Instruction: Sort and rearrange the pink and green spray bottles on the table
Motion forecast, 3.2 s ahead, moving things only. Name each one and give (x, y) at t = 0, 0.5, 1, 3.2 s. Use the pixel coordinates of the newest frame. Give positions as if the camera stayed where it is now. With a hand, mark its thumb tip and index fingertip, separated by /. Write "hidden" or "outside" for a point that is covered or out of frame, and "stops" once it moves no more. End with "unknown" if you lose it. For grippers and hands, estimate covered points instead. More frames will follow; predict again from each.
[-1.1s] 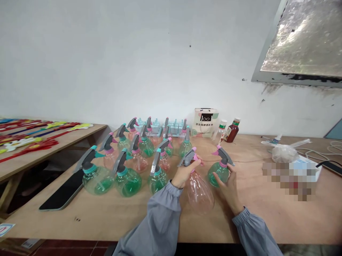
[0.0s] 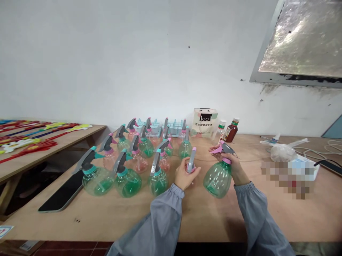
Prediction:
green spray bottle with pink collar: (219, 177) (219, 189) (213, 189) (239, 145)
left hand: (198, 168)/(192, 159) (198, 173)/(190, 162) (198, 173)/(190, 163) (199, 177)/(192, 163)
right hand: (219, 152)/(215, 149) (218, 153)/(212, 154) (217, 153)/(214, 157) (232, 138)/(247, 138)

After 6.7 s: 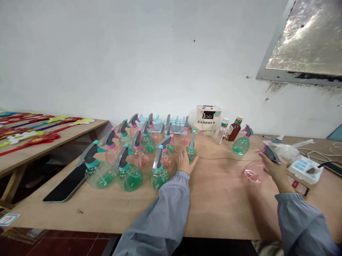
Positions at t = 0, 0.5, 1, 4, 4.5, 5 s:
green spray bottle with teal collar: (191, 153) (191, 153) (191, 154) (197, 190) (218, 182) (273, 175)
pink spray bottle: (184, 135) (184, 135) (184, 135) (188, 160) stops
left hand: (195, 157)/(185, 146) (196, 158)/(185, 147) (196, 158)/(186, 147) (192, 167)/(192, 159) stops

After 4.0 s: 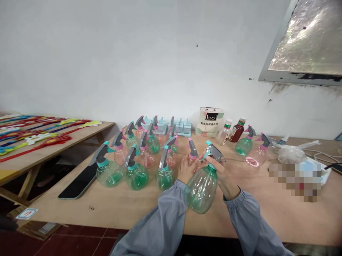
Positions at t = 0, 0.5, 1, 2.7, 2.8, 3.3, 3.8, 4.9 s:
green spray bottle with teal collar: (203, 187) (223, 180) (277, 176) (273, 168) stops
pink spray bottle: (192, 160) (192, 160) (192, 160) (195, 163) (197, 165) (201, 177) (203, 172) (203, 175)
left hand: (196, 168)/(196, 160) (196, 168)/(198, 158) (196, 168)/(198, 158) (198, 171)/(202, 162) (200, 174)/(204, 165) (197, 198)/(204, 185) (169, 175)/(153, 161) (170, 178)/(160, 166)
right hand: (206, 156)/(203, 154) (234, 155)/(232, 153) (277, 158)/(284, 159) unknown

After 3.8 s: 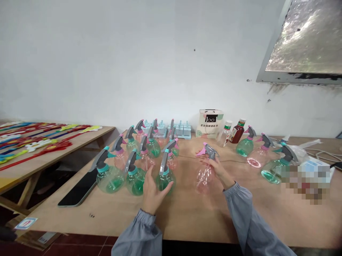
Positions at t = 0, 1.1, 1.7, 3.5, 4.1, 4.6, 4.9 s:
pink spray bottle: (205, 175) (204, 178) (206, 177) (229, 148) stops
green spray bottle with teal collar: (166, 181) (167, 180) (168, 180) (169, 182) (191, 186) (202, 185) (201, 188)
left hand: (170, 179)/(154, 165) (172, 182)/(161, 170) (172, 183)/(162, 170) (173, 185)/(163, 170) (195, 194)/(184, 177) (175, 161)/(161, 149) (176, 166)/(166, 154)
right hand: (203, 159)/(200, 155) (207, 154)/(204, 152) (208, 155)/(206, 154) (228, 148)/(241, 144) (183, 178)/(187, 156) (201, 157)/(194, 156) (198, 160)/(191, 159)

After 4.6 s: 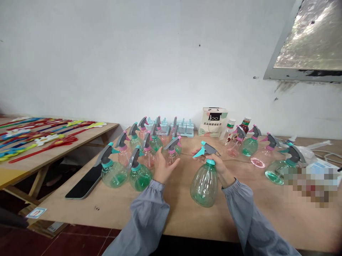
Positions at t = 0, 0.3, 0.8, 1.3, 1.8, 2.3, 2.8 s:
green spray bottle with teal collar: (205, 183) (204, 187) (202, 188) (200, 184) (214, 174) (248, 161) (248, 156)
left hand: (178, 159)/(163, 147) (178, 164)/(168, 152) stops
right hand: (204, 156)/(197, 154) (201, 159)/(194, 158) (203, 158)/(194, 155) (203, 157)/(199, 155) (221, 153)/(218, 149) (254, 146)/(255, 147) (249, 143)/(250, 145)

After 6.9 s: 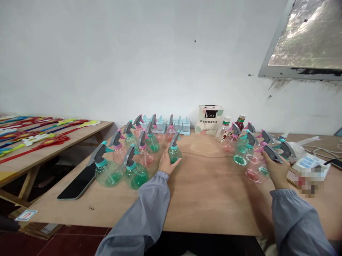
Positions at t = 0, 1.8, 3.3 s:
green spray bottle with teal collar: (174, 153) (195, 171) (188, 180)
pink spray bottle: (170, 133) (173, 137) (171, 156)
left hand: (179, 159)/(169, 146) (178, 137)/(179, 135) (178, 161)/(178, 152)
right hand: (261, 151)/(265, 154) (196, 153)/(194, 149) (190, 152)/(188, 154)

